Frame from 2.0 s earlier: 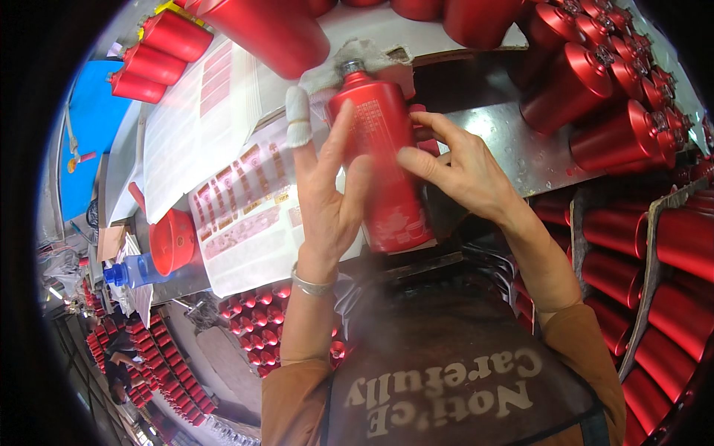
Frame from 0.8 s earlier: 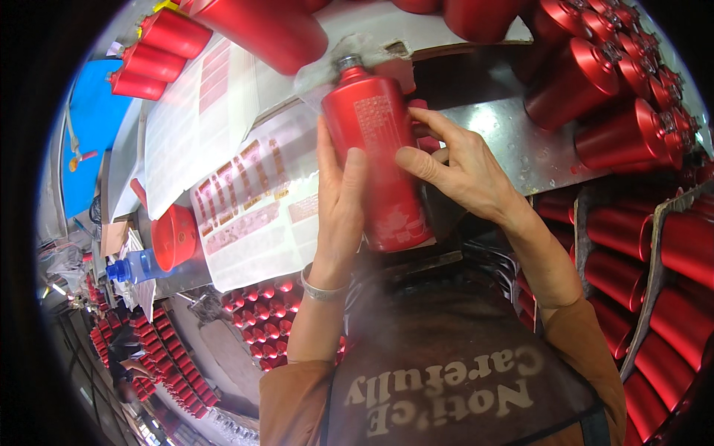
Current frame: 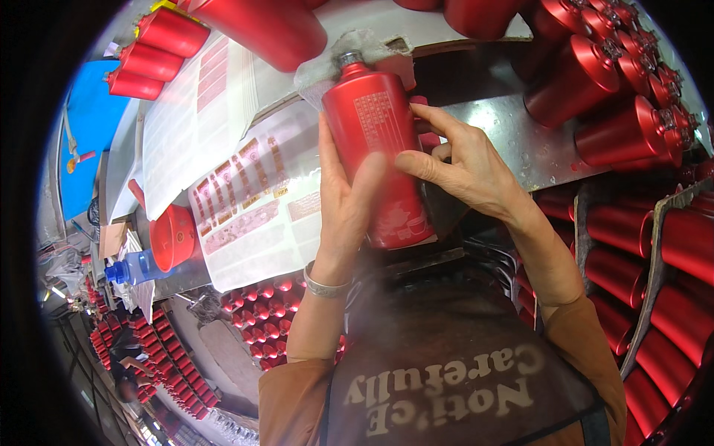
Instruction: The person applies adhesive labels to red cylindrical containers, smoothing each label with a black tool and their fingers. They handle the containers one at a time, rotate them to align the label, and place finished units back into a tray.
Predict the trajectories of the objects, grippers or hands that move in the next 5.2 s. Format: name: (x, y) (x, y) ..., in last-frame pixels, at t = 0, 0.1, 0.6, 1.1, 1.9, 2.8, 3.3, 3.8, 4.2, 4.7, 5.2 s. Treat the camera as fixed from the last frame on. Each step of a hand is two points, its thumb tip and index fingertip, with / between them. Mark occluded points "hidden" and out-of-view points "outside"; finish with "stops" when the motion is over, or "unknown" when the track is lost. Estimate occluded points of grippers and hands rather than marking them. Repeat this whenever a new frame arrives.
black scraper card: (444, 204) (444, 204) (441, 175) (440, 179) (434, 157) (448, 204) (451, 204) (452, 205) (455, 199) (438, 160) (437, 160)
left hand: (378, 152)/(326, 112) (377, 151)/(327, 113) (349, 135)/(334, 104) (385, 139)/(347, 101) (359, 119)/(342, 93) (377, 154)/(333, 107) (376, 155)/(332, 109) (377, 153)/(333, 109) (377, 152)/(333, 107) (378, 166)/(349, 107) (383, 164)/(361, 105)
right hand: (396, 162)/(412, 113) (397, 163)/(414, 115) (385, 113)/(406, 87) (386, 124)/(406, 84) (373, 98)/(396, 79) (394, 165)/(411, 99) (398, 163)/(410, 101) (397, 164)/(410, 100) (404, 147)/(408, 97) (380, 95)/(396, 88) (384, 99)/(395, 87)

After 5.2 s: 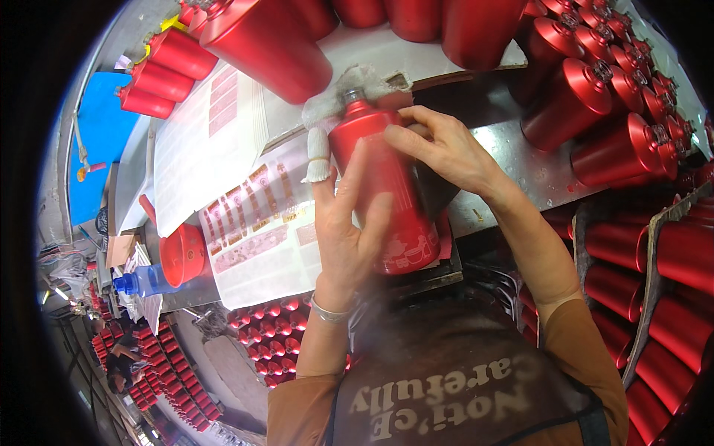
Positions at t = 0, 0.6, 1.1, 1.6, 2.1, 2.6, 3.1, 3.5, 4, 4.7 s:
red bottle with text label: (384, 186) (385, 187) (383, 188) (379, 188) (379, 188) (384, 190) (267, 325) (320, 398) (375, 390) (372, 387)
black scraper card: (436, 191) (440, 193) (443, 125) (429, 175) (408, 247) (373, 170) (410, 115) (336, 101) (295, 102) (295, 126)
left hand: (385, 197)/(364, 142) (384, 196)/(364, 142) (387, 195)/(349, 137) (322, 190)/(282, 158) (302, 152)/(287, 121) (354, 84)/(343, 93) (210, 326)/(220, 329) (287, 398)/(287, 406) (364, 401)/(366, 410) (366, 394)/(373, 396)
right hand: (385, 135)/(397, 119) (389, 143)/(394, 120) (439, 113)/(428, 94) (401, 188)/(373, 179) (428, 228)/(416, 218) (395, 166)/(381, 150) (421, 82)/(402, 53) (327, 79)/(307, 67) (279, 87)/(272, 79) (274, 114)/(270, 107)

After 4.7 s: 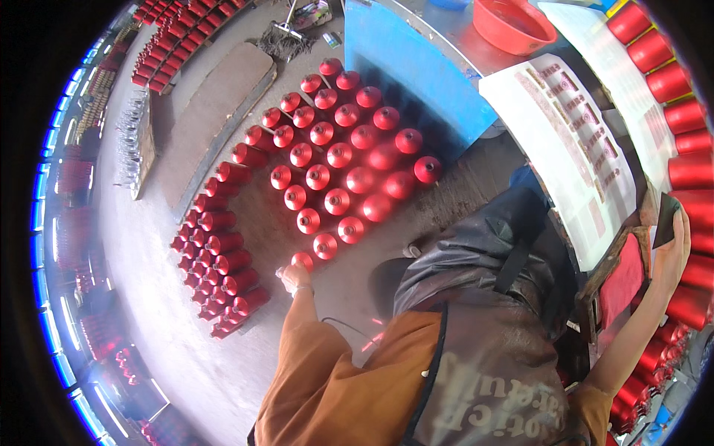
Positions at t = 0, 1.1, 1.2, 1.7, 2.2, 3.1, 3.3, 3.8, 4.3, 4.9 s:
red bottle: hidden (693, 311) (695, 318) (641, 280) stops
black scraper card: (666, 220) (690, 336) (684, 348) (656, 302) (616, 321) (606, 345) (603, 347) (597, 344) stops
gold lettering decal: (611, 178) (611, 178) (611, 178) (611, 178) (611, 178) (611, 178) (611, 178) (611, 178) (611, 178) (605, 218)
small pink text decal: (603, 225) (603, 225) (603, 225) (603, 225) (603, 225) (603, 225) (603, 225) (586, 207) (565, 187) (567, 185)
left hand: (296, 261)/(294, 268) (622, 211)/(623, 210) (628, 235)/(633, 231) (651, 287)/(649, 257) (645, 292)/(644, 247) (589, 197)/(598, 183) (586, 211)/(597, 195) (553, 226)/(567, 196) (547, 215)/(561, 189) (565, 257)/(588, 229)

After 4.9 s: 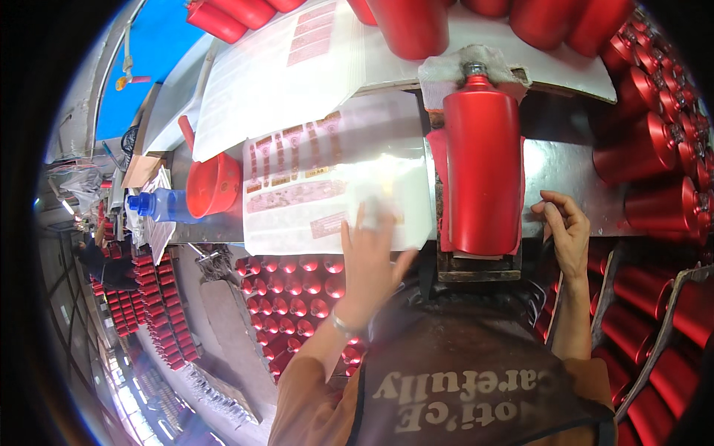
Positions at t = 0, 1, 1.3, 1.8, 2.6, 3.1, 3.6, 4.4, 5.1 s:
black scraper card: (549, 251) (561, 250) (547, 225) (527, 191) (527, 191) (535, 259) (527, 257) stops
gold lettering decal: (386, 178) (496, 125) (498, 135) (485, 150) (490, 150) (488, 149) (490, 149) (489, 148) (497, 150)
left hand: (407, 248)/(388, 208) (483, 182)/(488, 171) (484, 200)/(495, 190) (485, 167)/(435, 109) (492, 169)/(436, 106) (468, 193)/(440, 142) (469, 186)/(449, 144) (466, 185)/(450, 145) (487, 165)/(490, 106)
right hand: (546, 204)/(540, 193) (561, 191)/(551, 179) (538, 165)/(527, 152) (489, 113)/(500, 99) (488, 116)/(501, 95) (507, 199)/(513, 153) (500, 196)/(509, 151) (504, 194)/(508, 154) (500, 200)/(507, 154)

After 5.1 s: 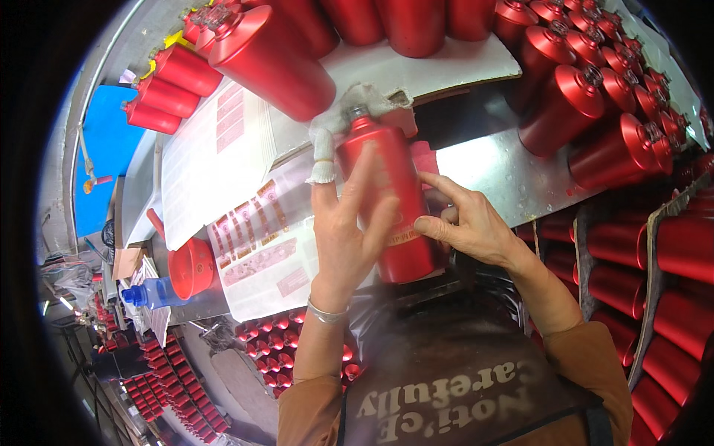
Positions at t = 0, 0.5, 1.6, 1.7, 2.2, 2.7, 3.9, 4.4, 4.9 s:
black scraper card: (464, 268) (470, 256) hidden hidden hidden hidden (402, 87) (425, 276) (442, 251)
long pink patterned decal strip: (258, 262) (258, 262) (258, 262) (258, 262) (258, 262) (258, 262) (258, 262) (258, 262) (256, 280)
left hand: (391, 197)/(370, 146) (391, 198)/(371, 145) (322, 206)/(287, 176) (328, 204)/(302, 172) (309, 213)/(307, 185) (315, 219)/(325, 189) (346, 222)/(349, 191) (249, 293)/(237, 287) (255, 311)/(242, 315)
right hand: (415, 224)/(419, 174) (432, 204)/(424, 174) (386, 310)/(371, 306) (393, 232)/(381, 220) (384, 179)/(370, 167) (424, 227)/(410, 218) (404, 93)/(396, 70) (432, 277)/(416, 260) (451, 248)/(443, 224)

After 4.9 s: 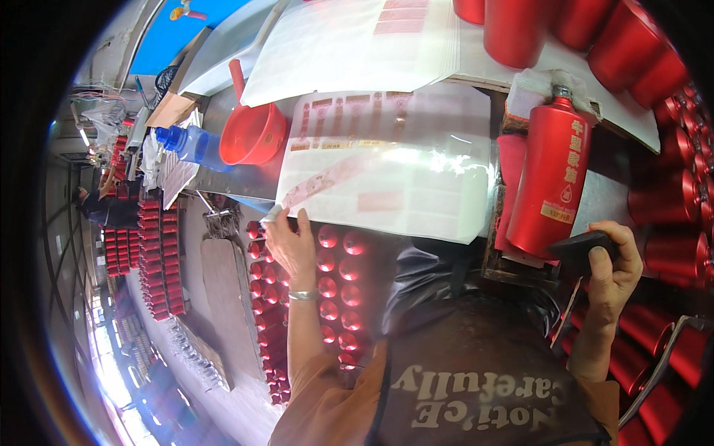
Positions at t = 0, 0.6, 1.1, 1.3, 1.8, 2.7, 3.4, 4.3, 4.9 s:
black scraper card: (580, 248) (585, 243) (703, 277) (675, 308) (621, 286) (609, 269) (564, 289) hidden hidden
gold lettering decal: (571, 165) (571, 165) (571, 165) (571, 165) (571, 165) (570, 165) (577, 170) (573, 168) (586, 174)
long pink patterned decal strip: (324, 181) (328, 185) (658, 141) (591, 184) (539, 231) (532, 230) (541, 229) (536, 236) (534, 237)
left hand: (305, 211)/(286, 209) (279, 206)/(274, 210) unknown
right hand: (591, 248)/(592, 225) (607, 231)/(599, 210) (711, 239)/(602, 127) (655, 290)/(639, 271) (597, 251)/(596, 256) (598, 225)/(600, 202) (548, 234)/(576, 182) (529, 275)/(565, 240) (525, 275)/(571, 232)

